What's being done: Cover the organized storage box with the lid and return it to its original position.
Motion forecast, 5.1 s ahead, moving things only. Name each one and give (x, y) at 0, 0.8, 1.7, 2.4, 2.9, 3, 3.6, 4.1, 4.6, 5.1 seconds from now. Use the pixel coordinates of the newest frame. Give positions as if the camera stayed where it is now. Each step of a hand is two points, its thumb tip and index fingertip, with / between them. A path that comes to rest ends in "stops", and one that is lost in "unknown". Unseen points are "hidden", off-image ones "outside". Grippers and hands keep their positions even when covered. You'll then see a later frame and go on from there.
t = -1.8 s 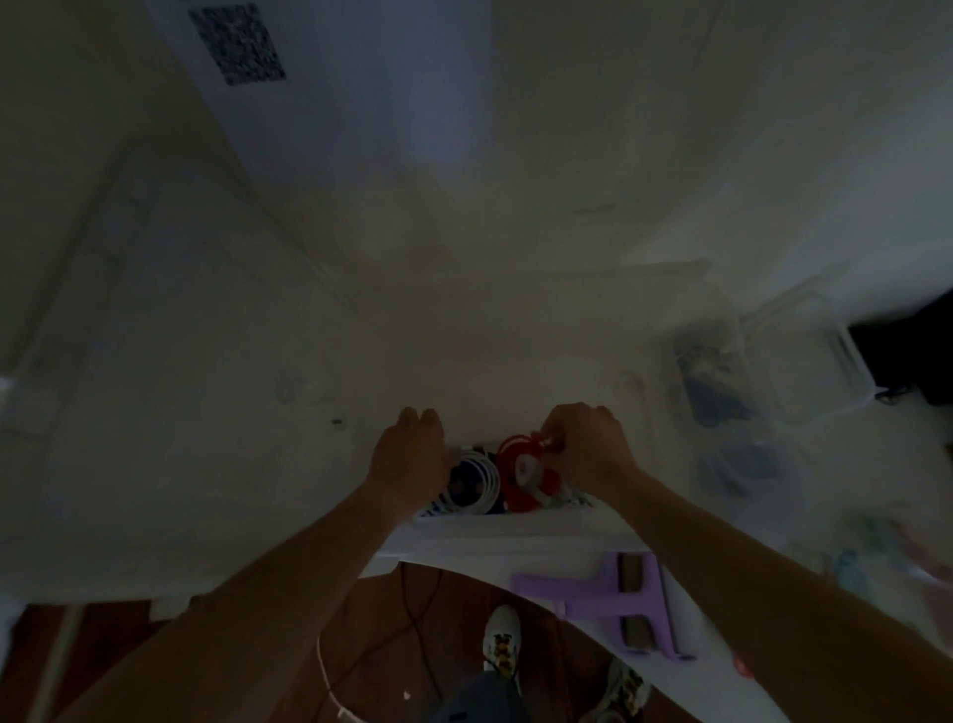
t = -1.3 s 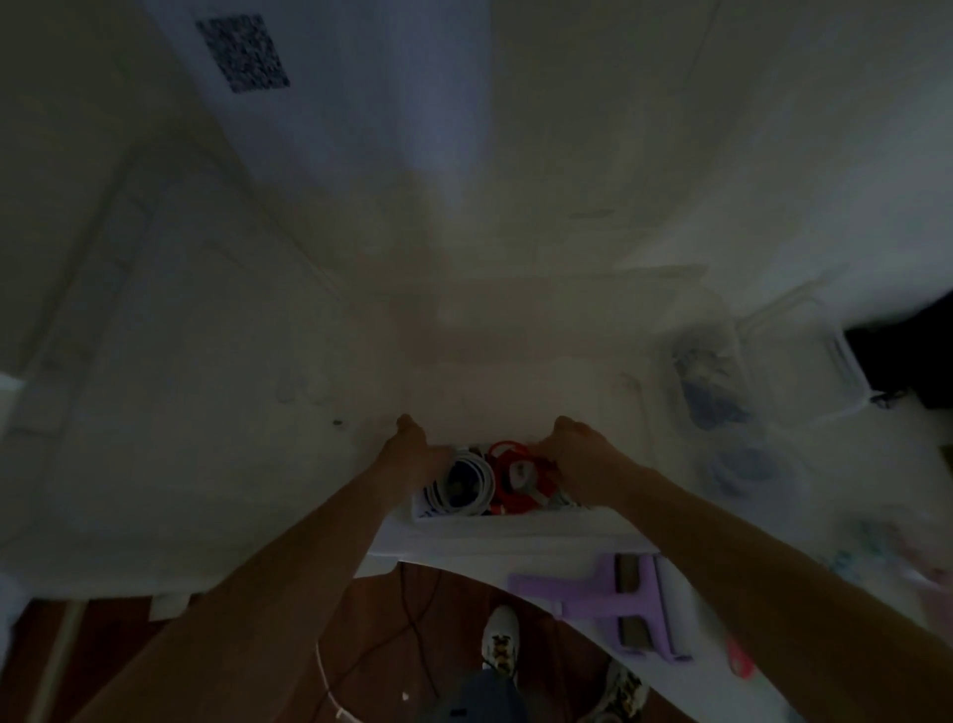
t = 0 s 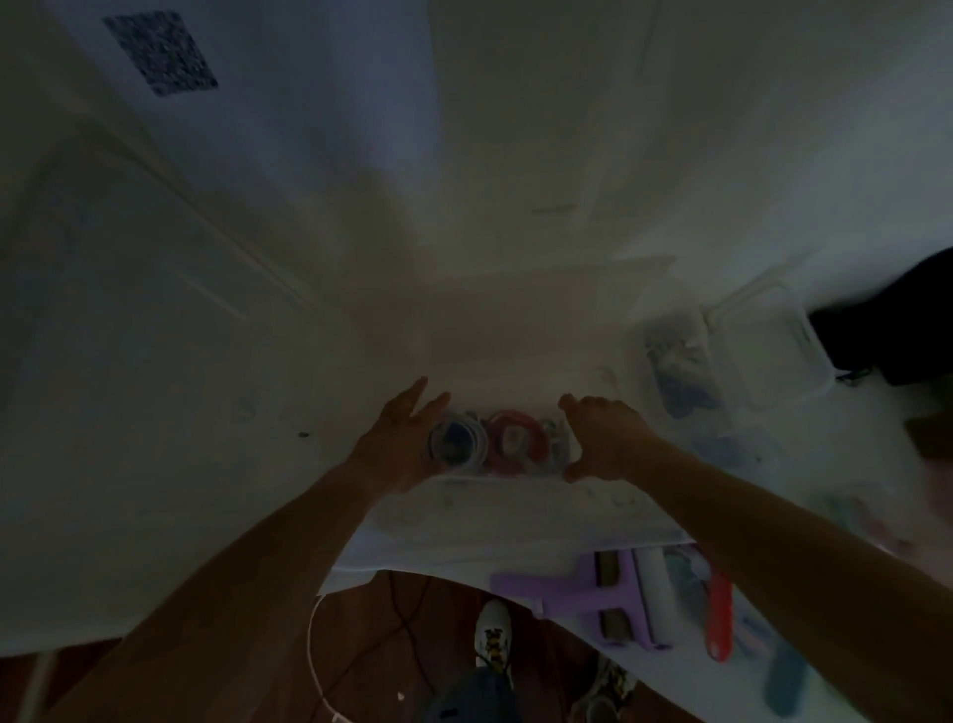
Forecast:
long clear plastic box: (499, 444) (491, 426) (422, 382) stops
small clear box of binder clips: (730, 452) (730, 452) (730, 452) (730, 452) (730, 452) (730, 452) (730, 452) (756, 455) outside outside
left hand: (449, 463)/(440, 390) (433, 464)/(428, 395) (501, 481)/(470, 496) (481, 532)/(463, 523) (472, 512)/(468, 547) (455, 523)/(448, 556) (921, 601)/(869, 548) (746, 463)/(729, 462) outside unknown
right hand: (561, 480)/(566, 408) (547, 464)/(572, 376) (612, 468)/(625, 474) (658, 534)/(652, 537) (659, 505)/(656, 539) (653, 500)/(658, 543) (850, 474)/(833, 464) (829, 453)/(812, 466) outside unknown

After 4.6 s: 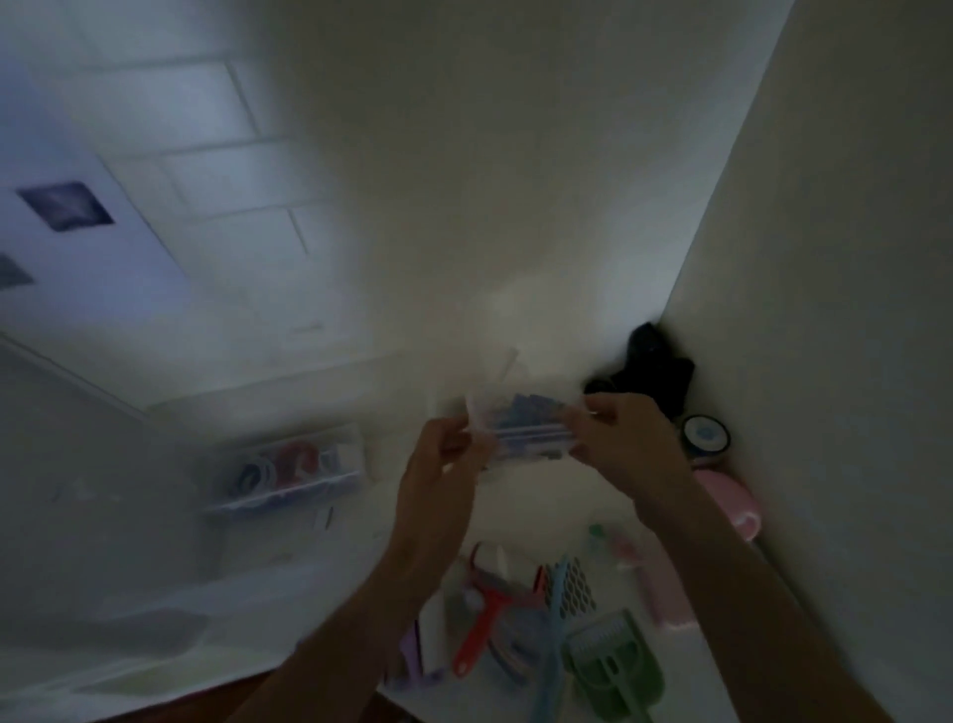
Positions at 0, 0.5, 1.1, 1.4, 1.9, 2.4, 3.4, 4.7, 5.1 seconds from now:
small clear box of binder clips: (526, 422) (335, 341) (171, 321) (198, 328) (217, 328) (179, 314) (212, 314) (258, 478) (251, 456)
left hand: (491, 435)/(479, 424) (332, 374)/(254, 244) (215, 364)/(115, 240) (231, 383)/(146, 252) (228, 383)/(91, 270) (227, 374)/(105, 245) (242, 361)/(175, 311) (255, 507)/(247, 459) (243, 486)/(250, 448)
right hand: (557, 407)/(564, 430) (355, 275)/(352, 278) (129, 316)/(147, 296) (139, 348)/(183, 340) (295, 297)/(284, 290) (116, 352)/(190, 266) (250, 316)/(253, 258) (275, 477)/(290, 473) (264, 471)/(257, 451)

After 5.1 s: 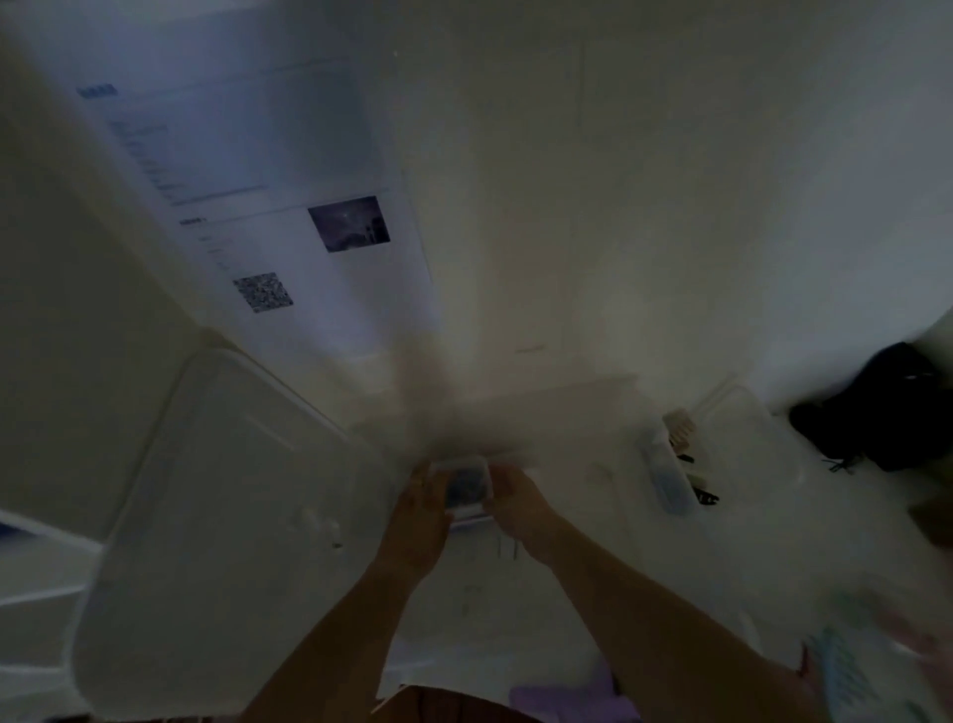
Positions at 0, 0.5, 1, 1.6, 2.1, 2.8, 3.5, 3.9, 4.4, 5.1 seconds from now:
small clear box of binder clips: (466, 486) (473, 482) (457, 486) (453, 479) (454, 478) (455, 478) (448, 475) stops
clear hinged box of hair clips: (683, 462) (683, 462) (683, 462) (683, 462) (683, 462) (683, 462) (683, 462) (683, 462) (728, 496) (849, 463)
left hand: (448, 515)/(451, 473) (485, 537)/(466, 470) (445, 523)/(443, 497) (431, 526)/(439, 483) (440, 521)/(441, 480) (442, 517)/(436, 470) (527, 478)/(497, 432) (787, 477)/(766, 449) (744, 526)/(703, 519) (902, 487)/(845, 457)
right hand: (489, 507)/(472, 481) (680, 503)/(675, 474) (582, 521)/(574, 498) (481, 507)/(479, 507) (478, 528)/(478, 494) (478, 508)/(476, 455) (542, 488)/(546, 448) (790, 460)/(827, 440) (850, 470)/(852, 463) outside

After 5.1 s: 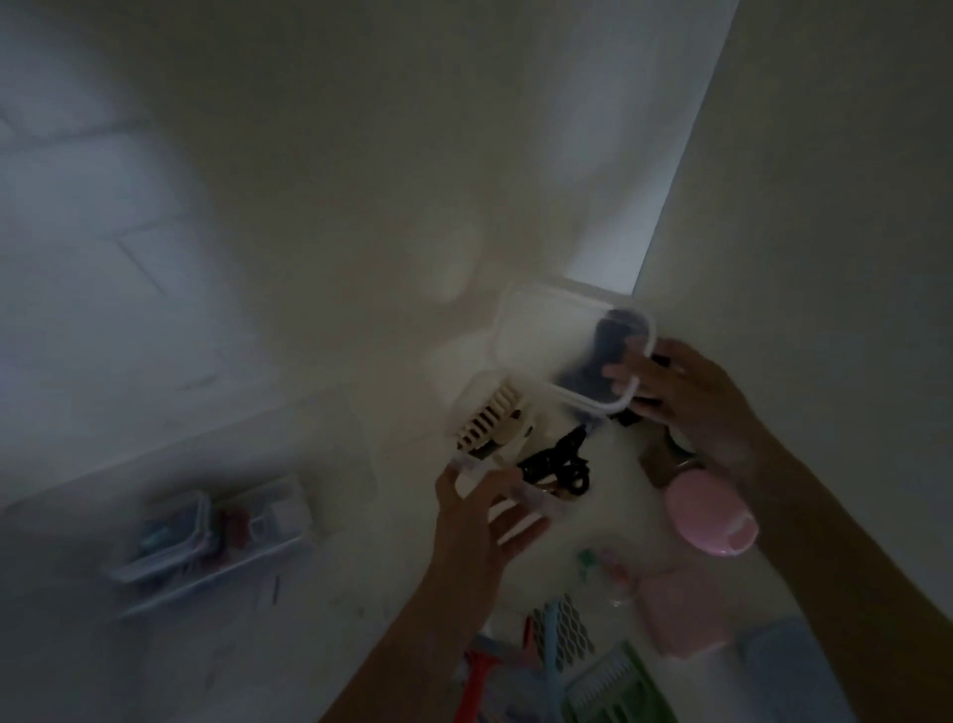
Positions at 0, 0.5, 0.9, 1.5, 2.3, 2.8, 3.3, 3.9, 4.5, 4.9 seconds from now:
clear hinged box of hair clips: (524, 447) (483, 482) (405, 523) (344, 535) (326, 516) (355, 502) (265, 515) (253, 516) (344, 526) (336, 521)
left hand: (521, 476)/(493, 450) (378, 623)/(325, 413) (283, 689)/(258, 479) outside/(112, 405) (144, 547)/(181, 482) (203, 676)/(183, 492) (135, 691)/(103, 515) (195, 548)/(228, 545) (277, 558)/(280, 572) (269, 563)/(281, 569)
right hand: (624, 362)/(623, 351) (549, 464)/(524, 419) (367, 590)/(435, 438) (373, 574)/(402, 394) (324, 608)/(361, 472) (338, 690)/(381, 504) (242, 569)/(329, 440) (198, 560)/(303, 543) (339, 557)/(349, 559) (332, 550)/(345, 545)

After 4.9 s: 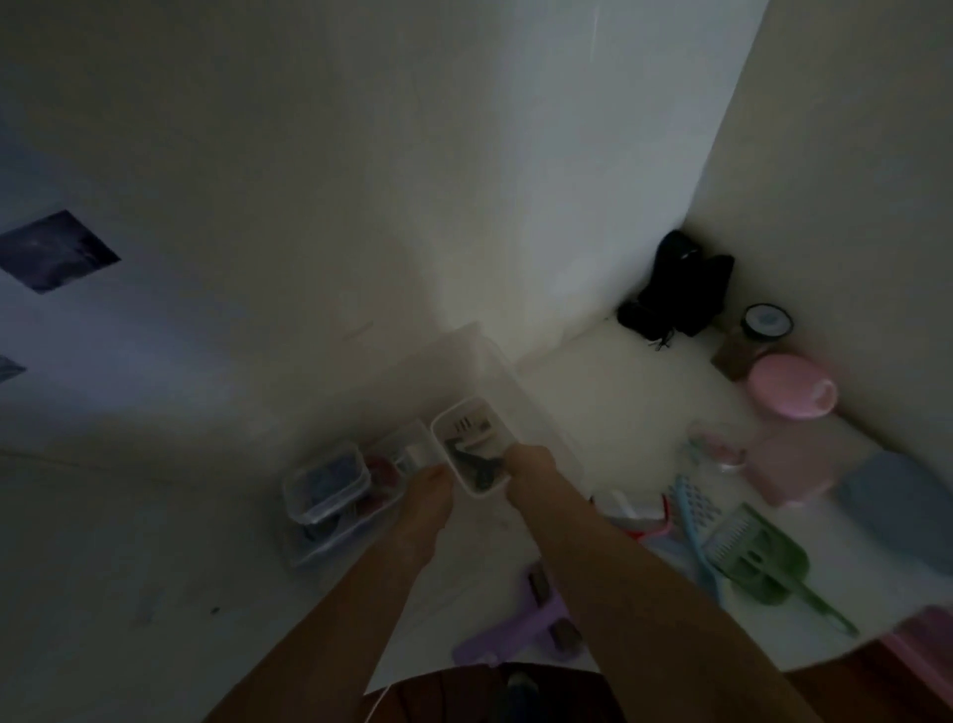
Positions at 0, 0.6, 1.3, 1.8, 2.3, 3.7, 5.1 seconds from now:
round pink container: (792, 386) (792, 386) (792, 386) (797, 382) (780, 382) (471, 416) (462, 414)
left hand: (452, 473)/(465, 475) (686, 457)/(689, 435) (666, 471)/(668, 452) (678, 466)/(668, 455) (761, 377)/(731, 367) (452, 412)/(454, 435) (759, 351)/(719, 307)
right hand: (500, 454)/(501, 454) (809, 521)/(805, 508) (803, 473)/(793, 466) (815, 389)/(838, 406) (785, 378)/(835, 368) (511, 471)/(504, 435) (751, 350)/(739, 296)

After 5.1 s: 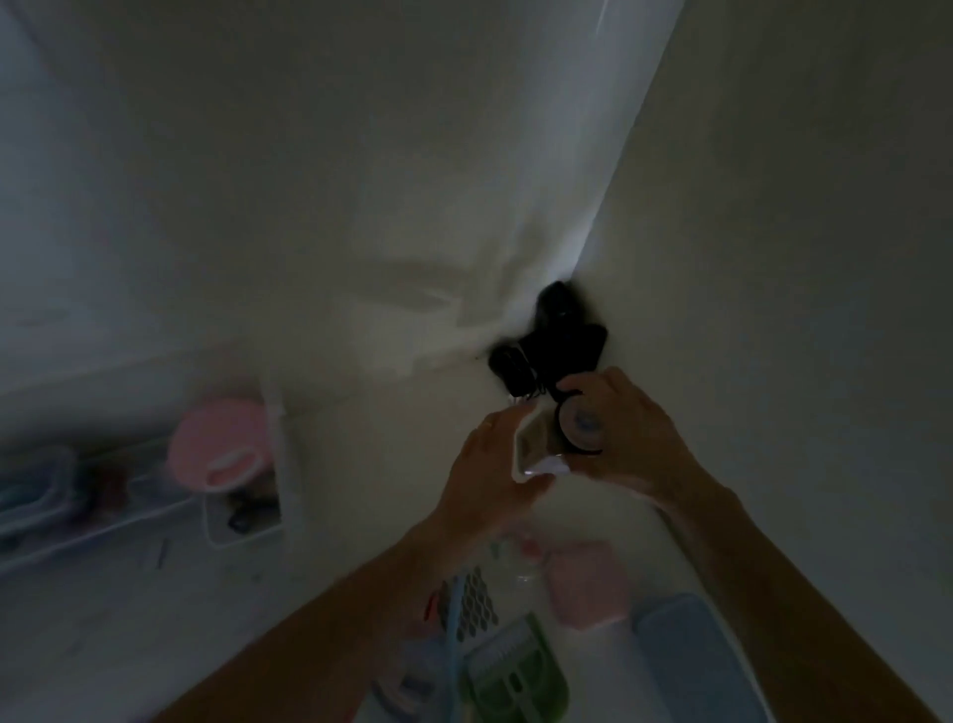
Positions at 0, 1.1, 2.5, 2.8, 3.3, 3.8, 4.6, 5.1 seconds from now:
clear jar with black-rimmed lid: (563, 432) (244, 566) stops
box with blue-gray lid: (697, 659) (697, 659) (697, 659) (697, 659) (685, 648) (554, 588) (13, 419) (47, 612)
red-handled lint roller: (357, 640) (357, 640) (396, 604) (417, 613) (379, 622) stops
left hand: (556, 468)/(535, 401) (217, 587)/(220, 584) (341, 676)/(368, 614) (395, 651)/(404, 585) (598, 668)/(599, 606) (523, 568)/(522, 524) outside outside
right hand: (549, 464)/(564, 393) (209, 573)/(237, 531) (528, 696)/(543, 659) (480, 666)/(498, 628) (645, 706)/(723, 625) (543, 715)/(588, 533) (28, 438)/(106, 380) (34, 625)/(130, 580)

